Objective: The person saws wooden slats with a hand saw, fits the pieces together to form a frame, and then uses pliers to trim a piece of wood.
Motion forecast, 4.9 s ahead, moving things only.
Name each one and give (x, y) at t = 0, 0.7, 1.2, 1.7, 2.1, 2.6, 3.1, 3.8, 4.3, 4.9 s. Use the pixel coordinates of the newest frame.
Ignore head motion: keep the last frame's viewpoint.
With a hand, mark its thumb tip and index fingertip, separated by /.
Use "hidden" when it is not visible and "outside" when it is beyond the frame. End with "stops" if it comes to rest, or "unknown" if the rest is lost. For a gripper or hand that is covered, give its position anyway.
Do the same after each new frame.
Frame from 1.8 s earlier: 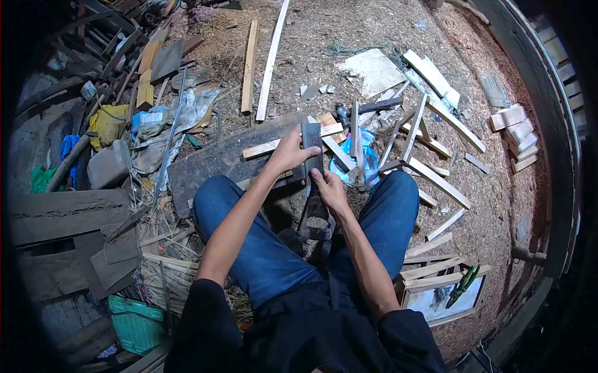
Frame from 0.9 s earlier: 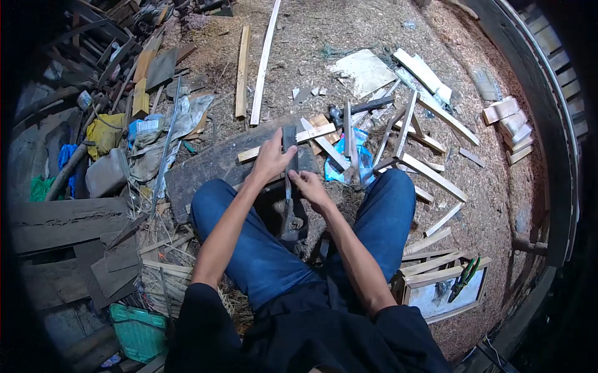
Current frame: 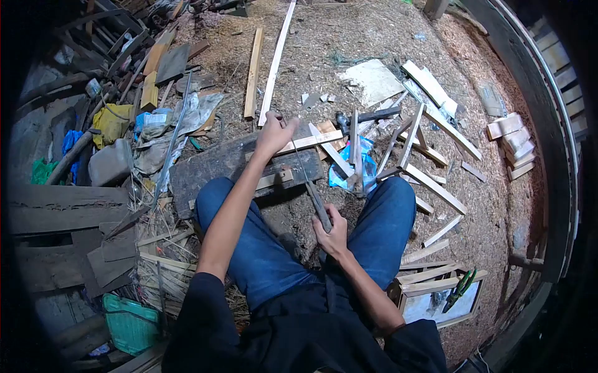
hand saw: (307, 180) (285, 192) (298, 187) (315, 180) (327, 172) (327, 168) (326, 159) (325, 155) (318, 159) (323, 164)
left hand: (294, 123)/(276, 119) (293, 130)/(288, 133) (273, 107)/(282, 126) (291, 126)/(291, 128) (307, 123)/(304, 122) (306, 128)/(302, 132) (309, 130)/(304, 136) (306, 140)/(302, 139) (302, 147)/(300, 137) (300, 149)/(301, 139)
right hand: (313, 218)/(319, 212) (303, 233)/(308, 218) (306, 232)/(314, 220) (319, 227)/(324, 221) (330, 209)/(333, 206) (333, 203)/(337, 198) (329, 183)/(335, 188) (329, 185)/(335, 188) (320, 186)/(328, 190) (325, 188)/(334, 193)

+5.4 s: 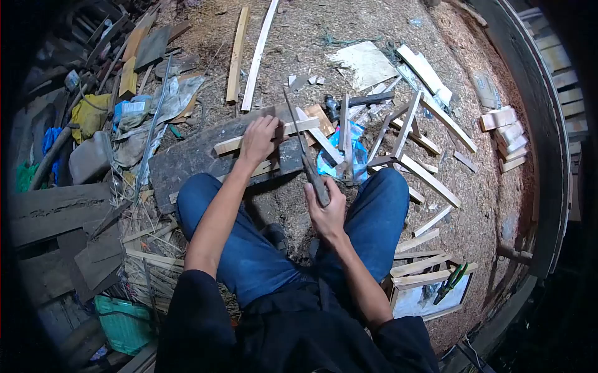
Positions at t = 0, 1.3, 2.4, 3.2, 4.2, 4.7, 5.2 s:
hand saw: (303, 152) (298, 136) (296, 131) (309, 173) (302, 176) (300, 179) (300, 146)
left hand: (288, 138)/(277, 125) (283, 136)/(280, 129) (284, 131)/(277, 123) (277, 136)/(278, 126) (274, 136)/(272, 126) (280, 132)/(268, 120) (272, 129)/(269, 124)
right hand: (306, 185)/(314, 189) (299, 166)/(306, 171) (298, 158)/(306, 163) (313, 209)/(322, 214) (302, 215)/(313, 217) (292, 239)/(305, 237) (301, 181)/(312, 186)

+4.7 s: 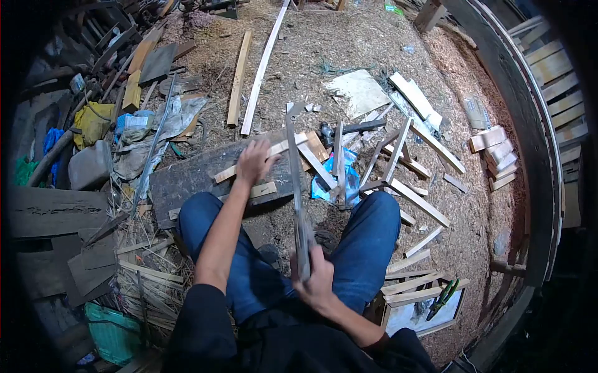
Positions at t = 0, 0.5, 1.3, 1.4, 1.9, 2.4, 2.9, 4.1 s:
hand saw: (298, 200) (298, 171) (286, 153) (286, 153) (287, 156) (288, 161) (289, 171) (285, 195)
left hand: (279, 157)/(268, 145) (271, 154)/(269, 149) (272, 142)/(268, 142) (273, 140)/(269, 141) (273, 137)/(268, 142) (273, 139)/(269, 142) (272, 138)/(268, 140) (264, 137)/(258, 145)
right hand: (290, 256)/(302, 254) (298, 203)/(308, 208) (291, 179)/(299, 182) (291, 178)/(300, 183) (293, 181)/(302, 187) (291, 183)/(300, 189) (294, 187)/(301, 190) (295, 233)/(303, 233)

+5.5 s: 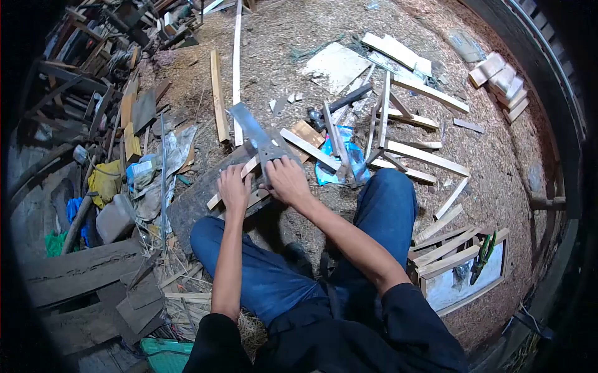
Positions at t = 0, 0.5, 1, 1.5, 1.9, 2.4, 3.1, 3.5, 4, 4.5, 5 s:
four-legged wooden frame: (406, 126) (406, 126) (406, 126) (406, 126) (406, 126) (406, 126) (406, 126) (406, 123) (372, 115) (392, 125) (397, 145)
wide flat wooden slat: (438, 224) (438, 224) (438, 224) (438, 224) (438, 224) (446, 214) (445, 182) (442, 171) (436, 128) (467, 117) (448, 126)
left hand: (251, 176)/(244, 165) (277, 155)/(272, 146) (368, 164)/(362, 158) (401, 189)/(398, 181) (398, 204)/(397, 197) (405, 201)/(400, 194) (426, 186)/(421, 178) (437, 178)/(437, 170) (380, 125)/(379, 108) (386, 127)/(381, 120) (376, 133)/(370, 133)
right hand: (269, 182)/(273, 169) (295, 187)/(305, 174) (394, 162)/(401, 159) (424, 202)/(430, 203) (418, 222)/(430, 225) (430, 218)/(441, 228) (430, 197)/(435, 198) (428, 197)/(437, 194) (421, 169)/(439, 167) (449, 167)/(467, 162) (449, 185)/(461, 180)

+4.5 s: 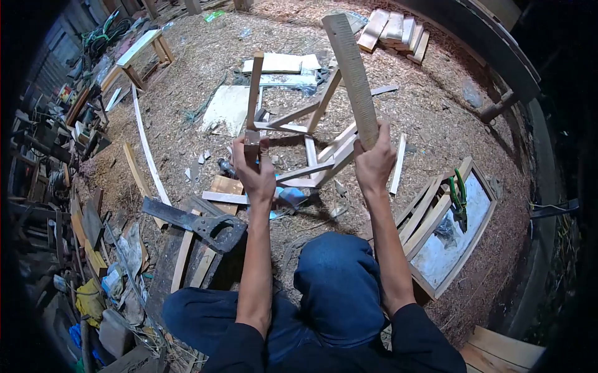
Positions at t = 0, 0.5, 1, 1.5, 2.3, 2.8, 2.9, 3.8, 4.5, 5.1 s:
four-legged wooden frame: (292, 135) (312, 150) stops
wide flat wooden slat: (354, 82) (335, 102) (300, 141) (305, 156) (308, 158) (318, 155) (317, 156) (319, 160) (373, 114) (372, 118)
left hand: (265, 145)/(256, 141) (267, 154)/(267, 156) (255, 161)/(258, 156) (260, 166)/(253, 154) (253, 174)/(249, 152) (252, 171)/(245, 152) (252, 171)/(244, 154) (252, 174)/(246, 154) (255, 164)/(250, 152) (255, 164)/(251, 153)
right hand: (357, 142)/(373, 125) (366, 160)/(376, 146) (345, 177)/(358, 154) (352, 175)/(347, 152) (353, 180)/(353, 146) (381, 174)/(382, 151) (381, 174)/(381, 151) (380, 178)/(380, 158) (377, 159)/(394, 159) (368, 164)/(392, 155)

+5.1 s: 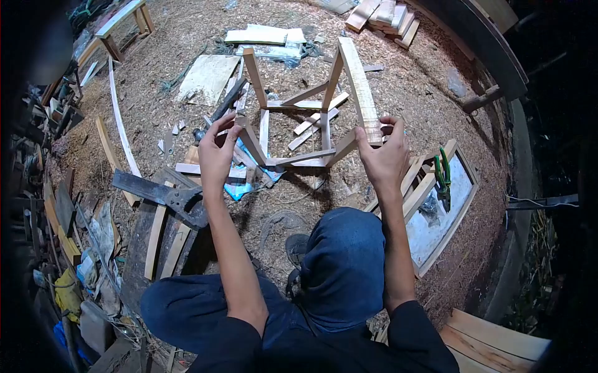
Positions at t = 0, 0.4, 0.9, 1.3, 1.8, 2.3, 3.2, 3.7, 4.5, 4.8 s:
wide flat wooden slat: (362, 90) (359, 90) (358, 90) (358, 87) (360, 88) (362, 106) (360, 107) (366, 163) (342, 168) (342, 168)
left hand: (238, 127)/(234, 116) (237, 128)/(233, 117) (237, 128)/(233, 118) (237, 129)/(233, 119) (237, 129)/(233, 120) (235, 128)/(234, 121) (237, 127)/(227, 113) (314, 158)/(314, 153) (359, 170)/(358, 164) (358, 164)/(360, 158)
right hand: (361, 131)/(385, 124) (356, 141)/(378, 121) (348, 148)/(378, 126) (351, 122)/(369, 111) (357, 124)/(372, 125) (384, 143)/(371, 148) (375, 143)/(365, 140) (357, 184)/(359, 184) (371, 166)/(381, 167) (370, 164)/(380, 167)

